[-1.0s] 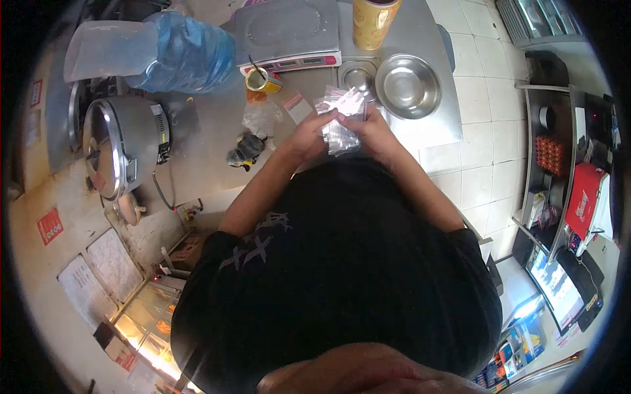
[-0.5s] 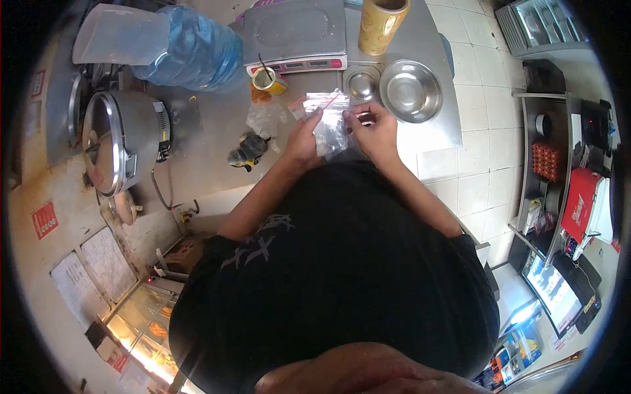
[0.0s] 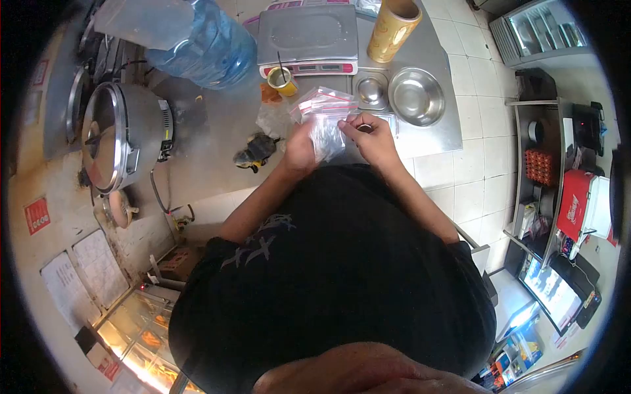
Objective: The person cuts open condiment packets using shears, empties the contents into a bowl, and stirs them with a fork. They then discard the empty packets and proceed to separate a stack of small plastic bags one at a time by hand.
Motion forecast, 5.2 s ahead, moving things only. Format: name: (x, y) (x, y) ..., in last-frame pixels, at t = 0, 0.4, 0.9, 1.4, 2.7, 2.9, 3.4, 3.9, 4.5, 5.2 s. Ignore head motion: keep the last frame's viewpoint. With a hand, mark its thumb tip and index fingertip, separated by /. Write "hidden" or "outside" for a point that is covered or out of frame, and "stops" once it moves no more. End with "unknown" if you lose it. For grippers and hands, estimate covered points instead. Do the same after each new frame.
stack of small clear zip bags: (326, 122) (292, 141) (270, 179) (300, 167) (329, 110) (335, 139) (333, 187) (365, 198) (431, 208) (408, 144)
left hand: (313, 114)/(332, 106) (290, 151)/(294, 125) (265, 170)/(272, 159) (296, 160)/(305, 155) (319, 115)/(324, 106) (325, 128)/(317, 89) (338, 179)/(340, 167) (366, 191)/(376, 176) (397, 144)/(395, 118) (394, 145)/(395, 121)
right hand: (342, 124)/(347, 131) (311, 141)/(316, 150) (272, 179)/(284, 175) (302, 161)/(301, 157) (332, 112)/(329, 98) (338, 139)/(334, 122) (338, 183)/(326, 166) (364, 196)/(355, 176) (434, 209)/(432, 188) (411, 144)/(406, 133)

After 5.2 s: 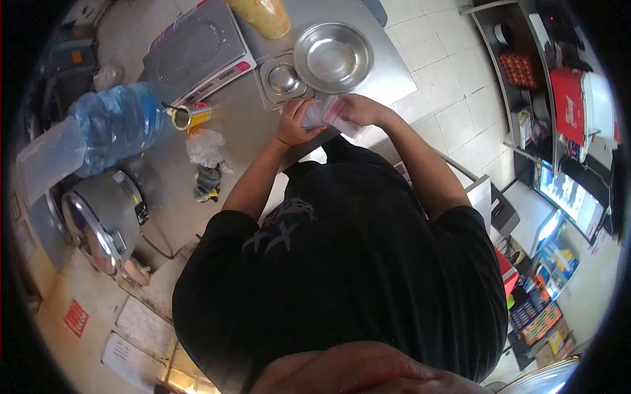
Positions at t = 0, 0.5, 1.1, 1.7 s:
stack of small clear zip bags: (341, 116) (334, 124) (321, 126) (303, 142)
small labeled pack of plastic bags: (313, 115) (313, 116) (307, 118) (286, 127)
left hand: (324, 125)/(313, 100) (326, 126)/(320, 103) (316, 128)/(312, 111) (297, 134)/(296, 133)
right hand: (343, 115)/(336, 103) (332, 121)/(323, 119) (321, 122)/(318, 116) (305, 136)/(302, 134)

